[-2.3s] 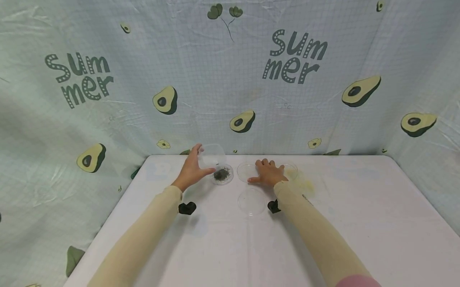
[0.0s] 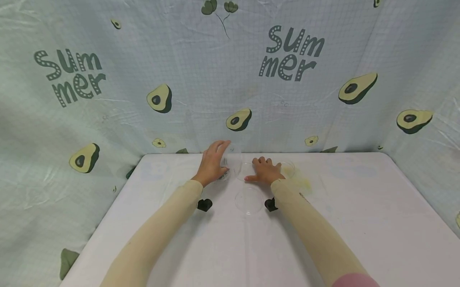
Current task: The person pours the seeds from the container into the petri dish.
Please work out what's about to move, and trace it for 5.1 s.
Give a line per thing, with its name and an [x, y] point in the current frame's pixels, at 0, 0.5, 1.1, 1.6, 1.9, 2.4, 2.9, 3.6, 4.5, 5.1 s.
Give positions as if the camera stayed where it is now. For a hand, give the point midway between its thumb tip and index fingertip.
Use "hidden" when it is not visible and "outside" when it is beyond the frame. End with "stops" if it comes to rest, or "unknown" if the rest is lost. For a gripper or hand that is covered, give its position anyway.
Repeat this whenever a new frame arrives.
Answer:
clear plastic container: [230, 160] [232, 160] [235, 160] [238, 160] [240, 160] [241, 160] [241, 160] [234, 157] [222, 156] [207, 156]
left hand: [227, 155] [231, 156] [235, 157] [237, 158] [238, 157] [239, 157] [240, 156] [233, 154] [217, 152] [202, 155]

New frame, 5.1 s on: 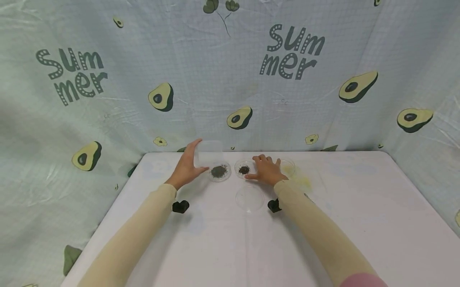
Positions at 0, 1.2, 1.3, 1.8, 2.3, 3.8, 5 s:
clear plastic container: [208, 155] [190, 164] [189, 165] [189, 166] [190, 167] hidden [190, 167]
clear petri dish lid: [250, 199] [250, 199] [250, 199] [250, 199] [250, 199] [251, 196] [249, 185]
left hand: [203, 153] [181, 161] [181, 162] stops
right hand: [246, 167] [247, 169] [247, 170] [246, 175] [245, 182] [247, 194] [245, 182]

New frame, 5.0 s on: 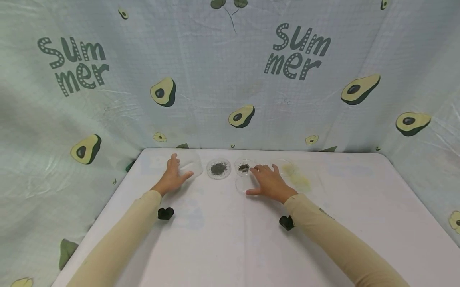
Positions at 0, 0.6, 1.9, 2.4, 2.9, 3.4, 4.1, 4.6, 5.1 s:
clear plastic container: [190, 164] [190, 164] [190, 164] [190, 164] [190, 164] [192, 162] [201, 152] [214, 150] [228, 149]
clear petri dish lid: [249, 184] [249, 177] [247, 169] stops
left hand: [182, 163] [182, 163] [182, 163] [182, 163] [182, 162] [184, 161] [194, 150] [207, 148] [220, 147]
right hand: [245, 181] [245, 177] [242, 170] [241, 167] [242, 167] [250, 163] [265, 163] [274, 162] [280, 164]

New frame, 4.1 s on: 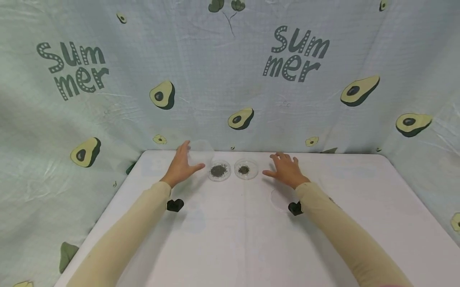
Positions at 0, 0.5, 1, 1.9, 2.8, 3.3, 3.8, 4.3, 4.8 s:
clear plastic container: [201, 154] [214, 152] [227, 151] [243, 155] [262, 156] [275, 157] [281, 158] [276, 156] [265, 154]
left hand: [194, 152] [206, 150] [220, 149] [235, 155] [266, 156] [277, 156] [283, 157] [276, 153] [266, 153]
right hand: [264, 165] [273, 164] [280, 166] [281, 169] stops

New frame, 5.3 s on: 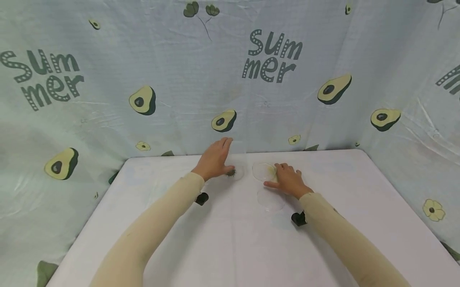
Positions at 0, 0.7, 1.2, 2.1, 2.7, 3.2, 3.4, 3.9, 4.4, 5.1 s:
clear plastic container: [234, 154] [204, 157] [185, 162] [176, 168] stops
clear petri dish lid: [272, 199] [272, 199] [272, 199] [272, 197] [273, 195] [272, 191] [271, 190] [269, 185] [266, 180] [264, 173]
left hand: [231, 154] [199, 156] [180, 162] [168, 168] stops
right hand: [267, 174] [269, 177] [268, 184] [267, 198] [268, 195] [268, 189] [267, 187] [265, 183] [263, 178] [260, 173]

